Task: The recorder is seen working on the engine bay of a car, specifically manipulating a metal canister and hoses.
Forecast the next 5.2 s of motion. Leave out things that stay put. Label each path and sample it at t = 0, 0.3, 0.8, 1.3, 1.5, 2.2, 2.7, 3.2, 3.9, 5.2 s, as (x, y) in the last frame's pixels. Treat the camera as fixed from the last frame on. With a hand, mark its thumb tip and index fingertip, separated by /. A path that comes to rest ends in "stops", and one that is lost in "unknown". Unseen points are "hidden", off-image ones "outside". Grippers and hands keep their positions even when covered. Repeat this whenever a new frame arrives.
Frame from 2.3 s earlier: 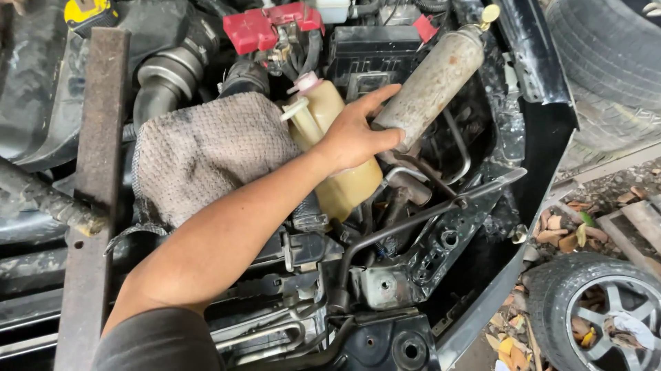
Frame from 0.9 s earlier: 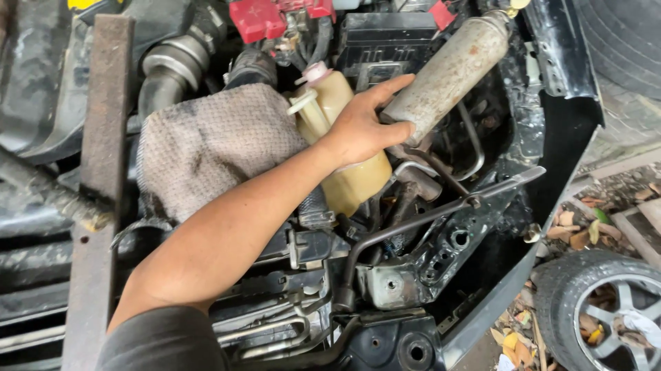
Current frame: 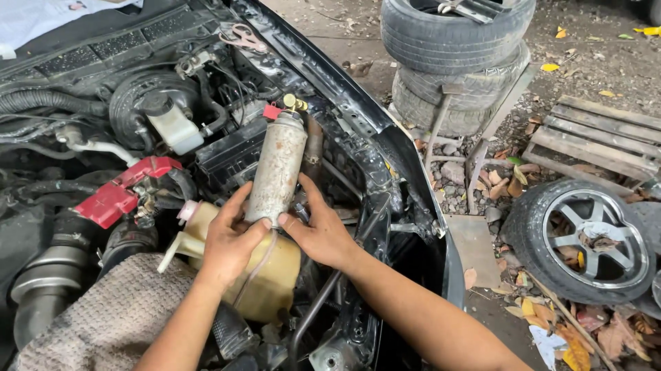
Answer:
right hand: (283, 220)/(305, 175) (285, 213)/(306, 174) (281, 213)/(301, 173) (283, 214)/(303, 176) (283, 214)/(302, 176) (284, 214)/(303, 178) (286, 208)/(305, 175) stops

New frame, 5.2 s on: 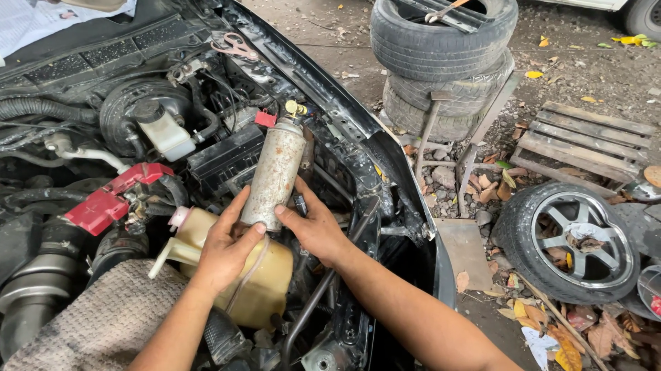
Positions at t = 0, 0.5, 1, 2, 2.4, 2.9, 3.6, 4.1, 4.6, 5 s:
right hand: (278, 209)/(293, 178) (279, 206)/(294, 176) (278, 208)/(293, 179) (279, 208)/(290, 178) (280, 209)/(290, 176) (281, 207)/(293, 176) (280, 207)/(294, 176) (276, 211)/(291, 179) (270, 223)/(293, 176) (269, 226)/(289, 177)

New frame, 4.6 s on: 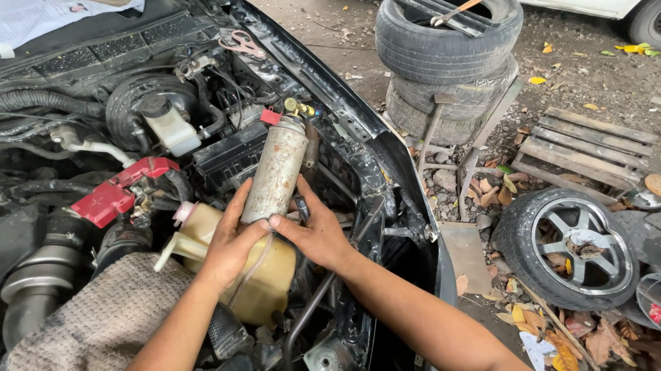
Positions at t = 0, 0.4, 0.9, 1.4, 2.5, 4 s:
rusty gas torch canister: (276, 171) (274, 171) (291, 178) (308, 184) (233, 228) outside
small dark lighter: (301, 208) (301, 208) (351, 136) (374, 137) (329, 278) (339, 288)
left hand: (266, 224)/(250, 183) (267, 215)/(249, 179) (282, 222)/(265, 180) (299, 233)/(285, 190) (257, 288)/(188, 269) outside
right hand: (275, 220)/(298, 174) (273, 223)/(293, 175) (335, 137)/(349, 100) (353, 138)/(365, 135) (317, 284)/(315, 276) (329, 293)/(331, 283)

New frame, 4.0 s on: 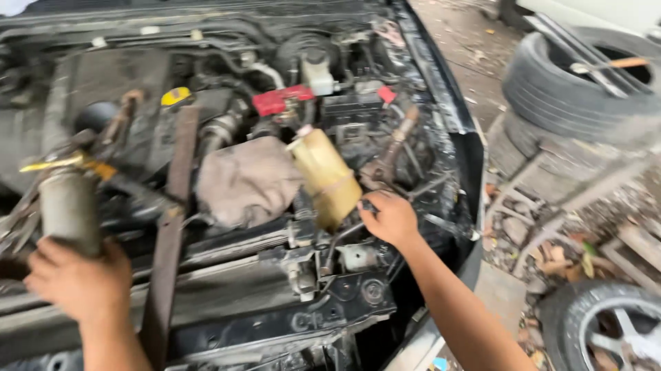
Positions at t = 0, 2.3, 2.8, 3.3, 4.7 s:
rusty gas torch canister: (70, 211) hidden (161, 220) (161, 220) hidden
L-shaped lug wrench jack handle: (358, 227) (358, 227) (358, 227) (418, 191) (343, 191)
left hand: (106, 250)/(54, 251) outside/(551, 368) (575, 360)/(564, 334) (461, 195)/(453, 181) (331, 165)/(340, 189)

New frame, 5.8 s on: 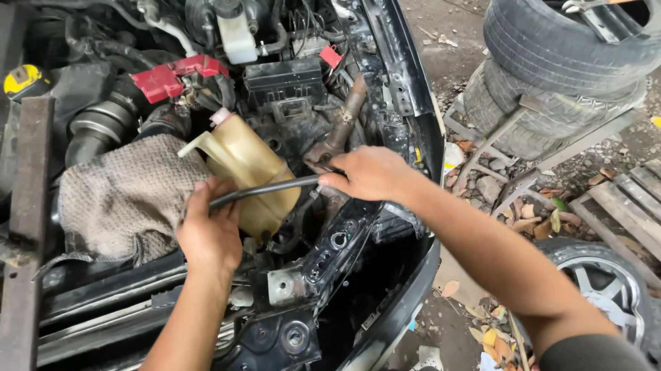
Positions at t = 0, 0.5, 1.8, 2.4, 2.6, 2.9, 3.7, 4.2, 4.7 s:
L-shaped lug wrench jack handle: (274, 187) (306, 133) (358, 167) (438, 147) (379, 178) (371, 162) (350, 213) (311, 203) (317, 174)
left hand: (200, 189)/(213, 185) (261, 43)/(262, 48) (470, 204)/(461, 190) (412, 154)/(405, 153) (333, 141)/(303, 154) (279, 159)/(279, 167) (334, 108)/(335, 104) (374, 118)/(349, 86) (268, 257)/(269, 224)
right hand: (322, 185)/(341, 179) (339, 177)/(334, 170) (275, 154)/(303, 147) (444, 152)/(451, 138) (452, 145)/(460, 149) (458, 131)/(462, 144) (358, 323)/(376, 324) (247, 313)/(245, 305) (232, 218)/(246, 225)

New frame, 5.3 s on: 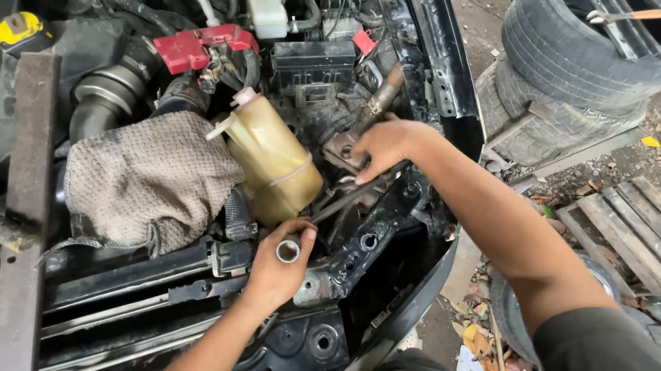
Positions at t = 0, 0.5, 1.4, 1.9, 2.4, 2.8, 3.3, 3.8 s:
L-shaped lug wrench jack handle: (342, 201) (338, 179) (333, 173) (345, 166) (352, 188) (321, 158) (330, 157) (349, 128)
left hand: (314, 232)/(312, 230) (318, 234)/(311, 231) (350, 262)/(332, 240) (356, 252)/(346, 243) (340, 291)/(322, 252) (258, 149)/(230, 133) (261, 111)/(252, 107) (300, 52)/(294, 47)
right hand: (361, 178)/(342, 149) (367, 159)/(360, 153) (354, 136)/(347, 138) (364, 126)/(359, 128) (380, 155)/(373, 150) (374, 174)/(387, 165) (385, 197)/(379, 179) (399, 185)/(390, 161)

